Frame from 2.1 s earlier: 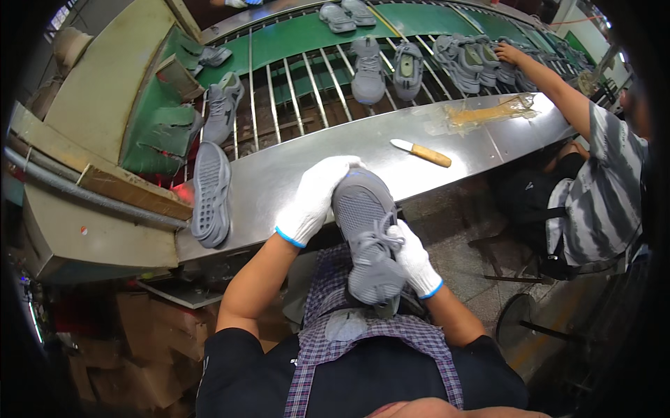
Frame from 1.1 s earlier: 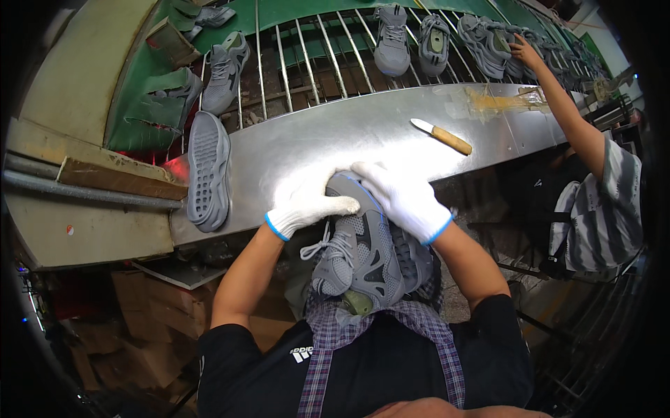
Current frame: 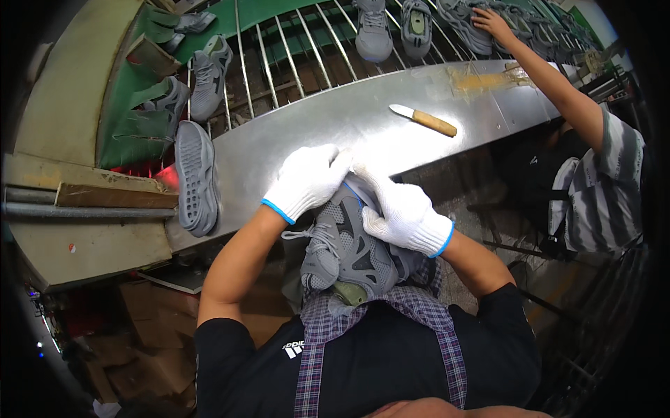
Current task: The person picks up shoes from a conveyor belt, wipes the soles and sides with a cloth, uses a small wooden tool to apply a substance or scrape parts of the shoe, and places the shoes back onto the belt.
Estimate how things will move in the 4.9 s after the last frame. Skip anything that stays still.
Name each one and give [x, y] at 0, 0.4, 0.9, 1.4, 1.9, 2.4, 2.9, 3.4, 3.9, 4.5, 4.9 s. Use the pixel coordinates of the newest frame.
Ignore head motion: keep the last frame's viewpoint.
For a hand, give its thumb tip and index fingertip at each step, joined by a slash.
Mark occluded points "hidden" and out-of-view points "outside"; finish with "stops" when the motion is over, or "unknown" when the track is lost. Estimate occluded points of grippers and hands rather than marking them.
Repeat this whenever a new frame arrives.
gray sneaker with sole: [351, 240] [353, 240] [348, 237] [352, 247] [365, 209] [379, 234] [382, 236] [378, 225] [375, 224] [389, 221] [311, 144]
left hand: [347, 155]/[335, 165] [336, 149]/[333, 158] [289, 153]/[312, 135] [307, 184]/[308, 142] [335, 228]/[334, 177] [363, 250]/[357, 198] [377, 206]/[375, 185] [384, 267]/[370, 230] [387, 262]/[364, 227] [350, 254]/[341, 234] [246, 131]/[254, 128]
right hand: [370, 213]/[360, 165] [383, 232]/[368, 205] [328, 161]/[319, 126] [354, 239]/[354, 154] [420, 199]/[389, 191] [394, 222]/[388, 182] [397, 268]/[387, 230] [387, 272]/[389, 223] [394, 270]/[388, 218] [393, 263]/[385, 225] [342, 117]/[340, 110]

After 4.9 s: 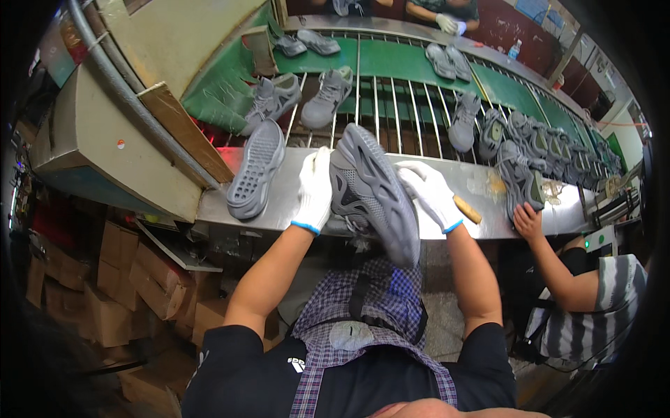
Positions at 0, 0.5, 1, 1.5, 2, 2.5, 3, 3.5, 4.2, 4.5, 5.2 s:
gray sneaker with sole: [372, 193] [373, 197] [390, 179] [387, 186] [383, 205] [382, 202] [381, 200] [386, 199] [383, 199] [390, 200] [384, 209]
wooden-handled knife: [464, 208] [480, 203] [361, 213] [435, 172] [456, 198] [436, 198] [397, 201] [421, 204] [400, 195] [428, 202] [417, 203]
left hand: [327, 157]/[330, 159] [358, 236]/[341, 209] [364, 217]/[364, 159] [356, 223]/[362, 160] [417, 188]/[413, 162] [343, 217]/[336, 171] [372, 215]/[373, 173] [373, 211]/[380, 177] [380, 210]/[377, 165] [382, 211]/[380, 164] [373, 218]/[388, 185]
right hand: [405, 181]/[403, 177] [474, 214]/[477, 200] [367, 216]/[379, 212] [434, 186]/[440, 182] [447, 207]/[461, 194] [424, 209]/[435, 195] [395, 212]/[406, 213] [413, 215]/[414, 218] [394, 214]/[405, 213] [422, 212]/[431, 215] [411, 217]/[415, 213]

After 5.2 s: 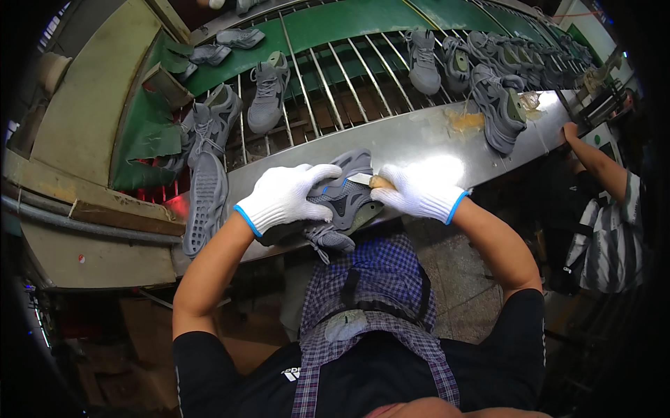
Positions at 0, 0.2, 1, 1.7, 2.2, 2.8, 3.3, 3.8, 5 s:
gray sneaker with sole: [338, 201] [337, 194] [352, 201] [336, 204] [342, 206] [326, 214] [341, 268] [335, 267] [426, 57]
wooden-handled knife: [373, 182] [364, 179] [388, 190] [357, 195] [376, 196] [459, 148] stops
gray laced sneaker upper: [268, 93] [268, 93] [268, 93] [268, 93] [268, 93] [268, 93] [268, 93] [268, 93] [303, 68]
left hand: [329, 215]/[335, 173] [329, 214]/[335, 167] [347, 213]/[351, 176] [316, 197]/[313, 174] [315, 195]/[312, 172] [259, 189]/[265, 180] [328, 180]/[331, 190] [303, 186]/[318, 196] [298, 109]/[288, 89]
right hand: [374, 196]/[380, 186] [364, 188]/[366, 200] [387, 206]/[400, 197] [363, 207]/[371, 194] [378, 199]/[390, 189] [363, 197]/[376, 187] [358, 228]/[361, 224] [364, 294]/[362, 255] [388, 183]/[391, 174]

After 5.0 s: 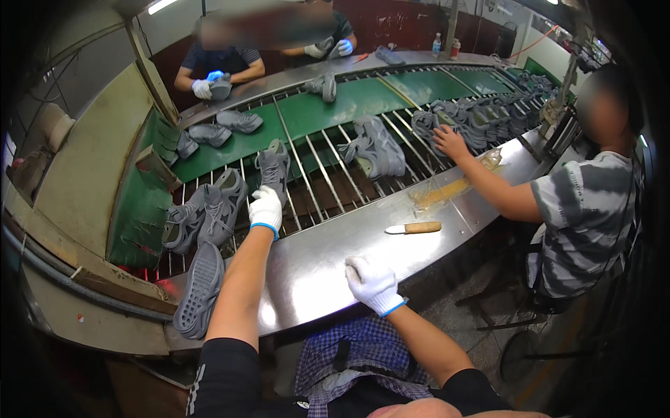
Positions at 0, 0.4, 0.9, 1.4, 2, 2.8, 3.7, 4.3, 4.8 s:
gray laced sneaker upper: [272, 170] [267, 268] [344, 347] [361, 338] [371, 340] [375, 339] [374, 344] [387, 331] [381, 340]
gray rubber shoe sole: [199, 289] [199, 289] [199, 289] [223, 306] [342, 323] [359, 306] [351, 336] [370, 323] [366, 324]
left hand: [271, 206]/[261, 188] [265, 290]/[264, 290] [294, 333]/[294, 304] [223, 265]/[214, 260] [335, 313]/[341, 292] [337, 318]/[349, 305] [347, 318]/[363, 309] [359, 328]/[361, 301] [357, 339]/[361, 307]
right hand: [350, 268]/[351, 260] [350, 273]/[349, 268] [377, 310]/[358, 322] [377, 311]/[360, 319] [396, 317]/[368, 325] [385, 324]/[360, 329] [399, 324]/[370, 330] [418, 307]/[373, 319] [417, 314]/[377, 315]

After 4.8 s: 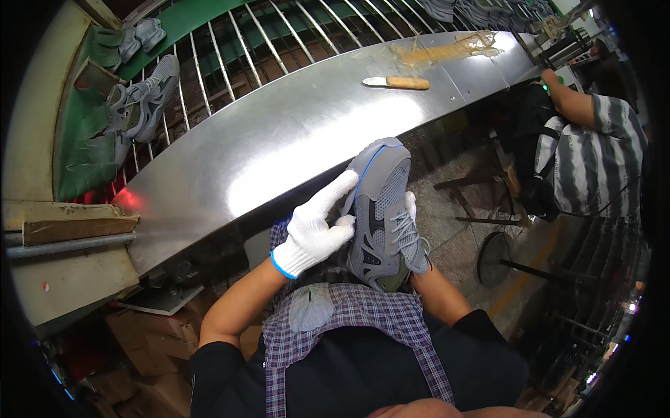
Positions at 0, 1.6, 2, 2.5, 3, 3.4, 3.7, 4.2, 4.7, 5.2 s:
gray laced sneaker upper: [385, 216] [329, 227] [301, 216] [281, 248] [278, 240] [275, 243] [285, 256] [283, 253] [272, 250] [261, 279]
gray rubber shoe sole: [354, 199] [281, 242] [246, 182] [312, 220] [321, 238] [324, 250] [340, 255] [333, 270] [325, 269] [305, 316]
left hand: [345, 219]/[347, 176] [294, 216]/[325, 142] [278, 213]/[261, 133] [273, 216]/[270, 172] [278, 215]/[274, 164] [268, 205]/[267, 170] [281, 170]/[277, 175] [277, 161]/[270, 178] [209, 166]/[236, 160] [210, 195]/[215, 177]
right hand: [412, 189]/[363, 189] [344, 194]/[309, 204] [320, 200]/[308, 195] [329, 235]/[312, 195] [266, 179]/[258, 162] [288, 200]/[277, 160] [312, 203]/[302, 167] [314, 237]/[291, 195] [274, 240]/[262, 162] [279, 282]/[255, 210]

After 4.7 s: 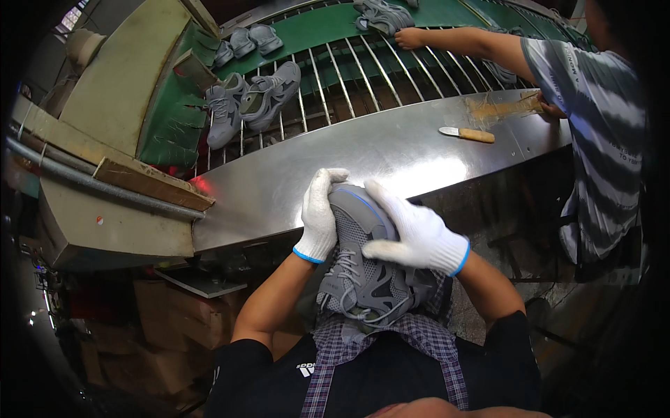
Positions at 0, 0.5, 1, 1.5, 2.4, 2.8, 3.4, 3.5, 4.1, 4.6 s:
gray laced sneaker upper: [361, 259] [352, 280] [350, 262] [402, 243] [404, 221] [393, 224] [393, 224] [394, 222] [359, 203] [419, 180]
gray rubber shoe sole: [417, 277] [400, 307] [382, 228] [425, 243] [414, 260] [410, 264] [408, 254] [406, 251] [421, 190] [440, 150]
left hand: [317, 174]/[341, 175] [324, 196]/[330, 182] [307, 223]/[341, 215] [400, 264]/[392, 220] [405, 275]/[399, 232] [406, 285]/[394, 251] [409, 282]/[387, 249] [408, 282]/[383, 250] [377, 241]/[341, 171] [434, 208]/[447, 180]
right hand: [370, 248]/[374, 180] [368, 285]/[367, 217] [416, 254]/[402, 190] [388, 219]/[382, 181] [413, 291]/[415, 241] [410, 295]/[414, 241] [414, 283]/[412, 234] [413, 278]/[409, 222] [402, 214]/[390, 171] [463, 180]/[469, 148]

